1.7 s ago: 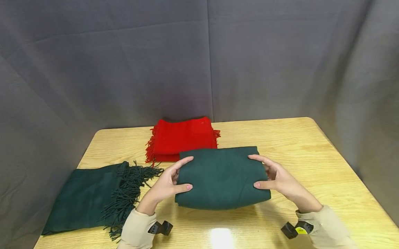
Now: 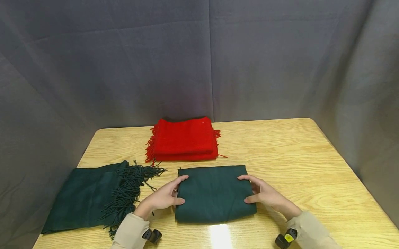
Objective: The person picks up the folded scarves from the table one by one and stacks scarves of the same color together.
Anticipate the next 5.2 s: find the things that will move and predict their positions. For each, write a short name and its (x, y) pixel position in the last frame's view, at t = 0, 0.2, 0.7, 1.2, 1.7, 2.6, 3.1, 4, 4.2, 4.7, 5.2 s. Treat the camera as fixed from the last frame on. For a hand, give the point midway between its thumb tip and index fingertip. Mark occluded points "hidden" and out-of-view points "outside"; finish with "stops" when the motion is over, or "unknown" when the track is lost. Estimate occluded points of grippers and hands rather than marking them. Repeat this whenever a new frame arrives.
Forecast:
left hand: (189, 183) (189, 184) (184, 183) (173, 177) (156, 174) (123, 165) (107, 167) (90, 169) (86, 169) (82, 176) (85, 179)
right hand: (239, 186) (240, 186) (246, 181) (237, 175) (219, 168) (188, 154) (175, 152) (149, 170) (144, 173) (140, 178) (138, 181)

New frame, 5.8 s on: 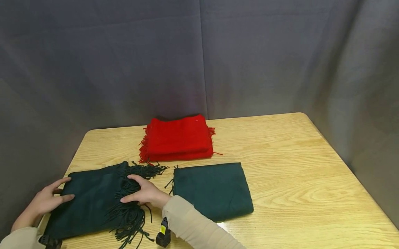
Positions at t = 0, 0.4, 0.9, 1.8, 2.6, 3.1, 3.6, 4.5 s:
folded dark green scarf with loose fringe: (95, 199) (96, 200) (96, 200) (94, 199) (91, 195) (93, 190) (97, 185) hidden
left hand: (81, 181) (79, 189) (82, 190) (82, 189) (79, 182) (77, 178) (79, 174) unknown
right hand: (130, 184) (128, 188) (130, 190) (130, 191) (129, 186) (130, 180) (132, 175) unknown

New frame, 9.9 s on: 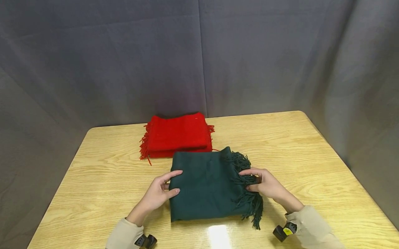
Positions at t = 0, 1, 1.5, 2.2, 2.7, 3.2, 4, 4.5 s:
folded dark green scarf with loose fringe: (212, 185) (212, 187) (212, 187) (212, 188) (212, 186) (212, 184) (219, 178) (224, 174)
left hand: (184, 178) (178, 177) (182, 179) (188, 180) (188, 179) (188, 177) (193, 170) (198, 166)
right hand: (241, 178) (242, 166) (236, 165) (233, 166) (233, 168) (235, 166) (242, 160) (248, 155)

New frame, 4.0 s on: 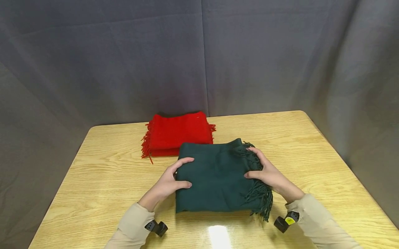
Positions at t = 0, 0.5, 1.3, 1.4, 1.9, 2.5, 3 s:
folded dark green scarf with loose fringe: (221, 177) (226, 173) (235, 163) (236, 161) (243, 152) (249, 143) hidden
left hand: (194, 169) (200, 165) (208, 154) (210, 152) (216, 143) (222, 134) unknown
right hand: (243, 159) (250, 154) (256, 147) (258, 146) (264, 137) (268, 129) unknown

